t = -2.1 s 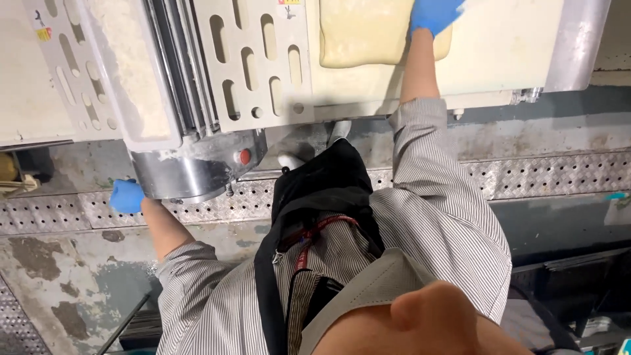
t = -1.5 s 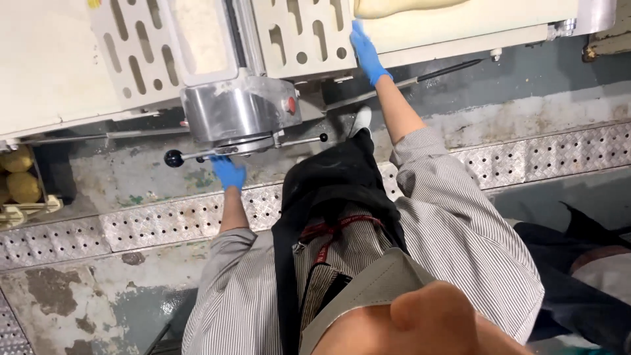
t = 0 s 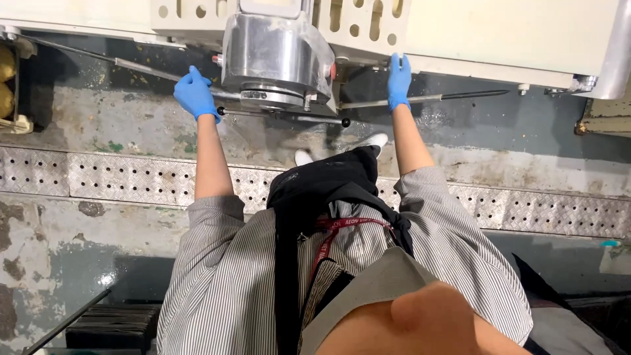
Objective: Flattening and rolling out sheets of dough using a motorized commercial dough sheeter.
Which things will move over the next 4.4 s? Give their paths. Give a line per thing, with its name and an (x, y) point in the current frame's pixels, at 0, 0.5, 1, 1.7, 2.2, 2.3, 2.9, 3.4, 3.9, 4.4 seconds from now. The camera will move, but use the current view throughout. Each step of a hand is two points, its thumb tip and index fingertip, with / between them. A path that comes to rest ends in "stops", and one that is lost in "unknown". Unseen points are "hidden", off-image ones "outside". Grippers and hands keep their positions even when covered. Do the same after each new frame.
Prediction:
thickness lever with large black ball knob: (192, 90) (188, 86) (178, 85) (177, 86) (184, 82) (190, 84) (187, 81) (186, 79) (185, 78) (213, 86)
steel control bar with small black end knobs: (283, 116) (276, 111) (268, 111) (266, 113) (267, 113) (271, 115) (267, 112) stops
left hand: (192, 64)/(206, 79) (186, 60)/(201, 75) (174, 59)/(191, 72) (153, 62)/(169, 78) (158, 58)/(176, 76) (169, 59)/(187, 81) (164, 59)/(186, 76) (164, 58)/(185, 74) (163, 59)/(183, 74) (252, 80)/(251, 61)
right hand: (395, 54)/(403, 53) (326, 117)/(330, 118) (317, 142)/(320, 105) (314, 141)/(318, 106) (315, 131)/(320, 114) (319, 127)/(329, 124) (318, 123)/(324, 117) (319, 122)/(323, 115) (316, 124)/(323, 118) (318, 139)/(319, 109)

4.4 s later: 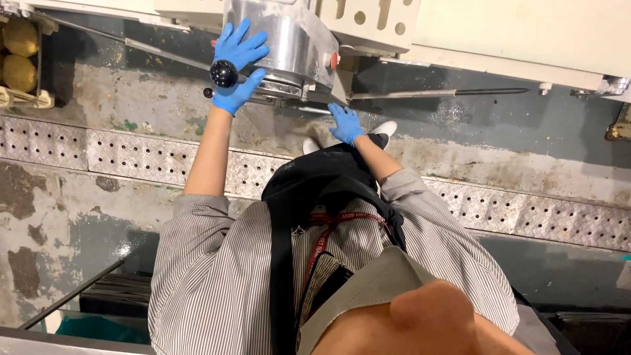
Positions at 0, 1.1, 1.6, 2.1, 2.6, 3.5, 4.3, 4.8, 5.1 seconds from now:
thickness lever with large black ball knob: (224, 73) (226, 93) (231, 82) (234, 90) (231, 87) (236, 56) (258, 68) stops
steel control bar with small black end knobs: (275, 104) (287, 98) (287, 105) (287, 92) (287, 92) (278, 90) (279, 94) stops
left hand: (263, 69)/(264, 49) (255, 74)/(274, 64) (256, 72)/(283, 57) (261, 75)/(286, 62) (255, 72)/(283, 58) (263, 57)/(294, 35) (282, 74)/(299, 58) stops
right hand: (327, 134)/(330, 103) outside (327, 110)/(336, 119) unknown

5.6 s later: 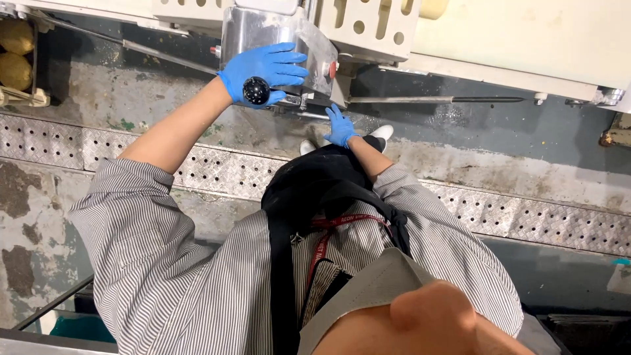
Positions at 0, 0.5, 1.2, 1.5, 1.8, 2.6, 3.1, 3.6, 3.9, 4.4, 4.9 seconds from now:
thickness lever with large black ball knob: (256, 91) (271, 95) (275, 92) (274, 90) (275, 88) (275, 86) (281, 88) (290, 94) stops
left hand: (283, 97)/(299, 84) (292, 93)/(304, 86) (298, 94)/(305, 87) (297, 89)/(303, 85) (295, 86)/(302, 84) (294, 82)/(301, 82) (295, 86)/(298, 87) (299, 100)/(304, 89) (309, 96)/(306, 88) (310, 93)/(306, 86) (304, 93)/(307, 83)
right hand: (323, 138)/(327, 107) (322, 128)/(331, 121) (325, 123)/(331, 121) (326, 121)/(330, 119) (326, 121)/(330, 116) (326, 120)/(330, 115) (324, 133)/(331, 106) (321, 135)/(326, 102) stops

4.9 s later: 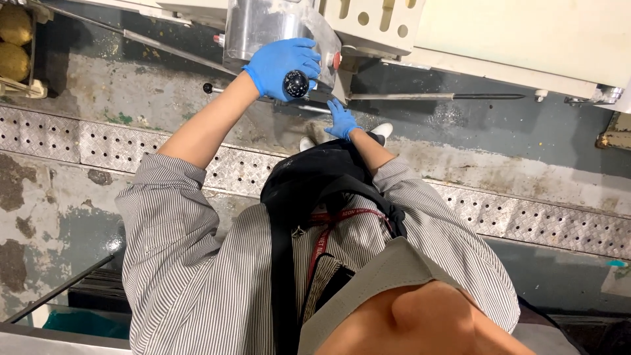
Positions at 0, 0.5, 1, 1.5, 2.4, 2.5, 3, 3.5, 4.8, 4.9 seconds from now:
thickness lever with large black ball knob: (296, 84) (296, 82) (305, 87) (310, 87) (308, 84) (307, 83) (307, 82) (308, 82) (315, 74) (315, 74)
left hand: (310, 88)/(313, 78) (304, 83)/(312, 80) (307, 89)/(312, 85) (312, 87)/(317, 81) (312, 84)/(315, 78) (312, 85)/(316, 78) (311, 85)/(314, 79) (311, 84)/(314, 78) (287, 95)/(283, 72) (277, 92)/(270, 69)
right hand: (324, 130)/(329, 99) (324, 130)/(329, 99) (329, 119)/(337, 117) (329, 118)/(336, 113) (331, 115)/(334, 110) (332, 115)/(334, 111) (332, 116)/(335, 110) (332, 115)/(335, 110) (326, 128)/(333, 93) (326, 128)/(333, 93)

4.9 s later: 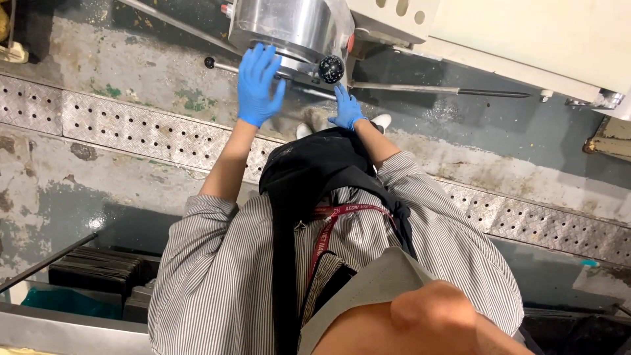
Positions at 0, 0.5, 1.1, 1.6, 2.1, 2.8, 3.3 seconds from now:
left hand: (284, 81)/(280, 56) (318, 57)/(321, 11) (262, 40)/(257, 4) (327, 64)/(326, 54) (328, 61)/(326, 54) (328, 61)/(325, 54) (331, 56)/(327, 46)
right hand: (327, 120)/(336, 84) (328, 117)/(336, 84) (330, 113)/(337, 80) (330, 114)/(337, 82) (330, 114)/(337, 81) (333, 106)/(339, 89) (333, 96)/(343, 94)

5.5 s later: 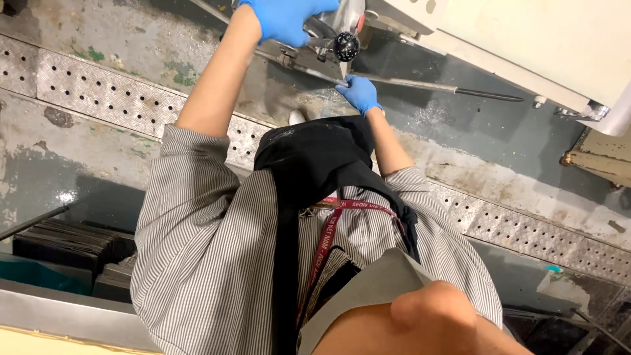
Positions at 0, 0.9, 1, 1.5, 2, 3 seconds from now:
thickness lever with large black ball knob: (345, 46) (348, 49) (348, 50) (354, 62) (356, 61) (357, 48)
left hand: (317, 47)/(333, 15) (339, 49)/(333, 37) (338, 49)/(331, 38) (344, 58)/(336, 46) (347, 60)/(339, 50) (274, 45)/(257, 15)
right hand: (335, 87)/(343, 85) (334, 87)/(341, 84) (334, 87)/(341, 84) (327, 109)/(338, 76) (327, 108)/(338, 75) (328, 102)/(338, 69)

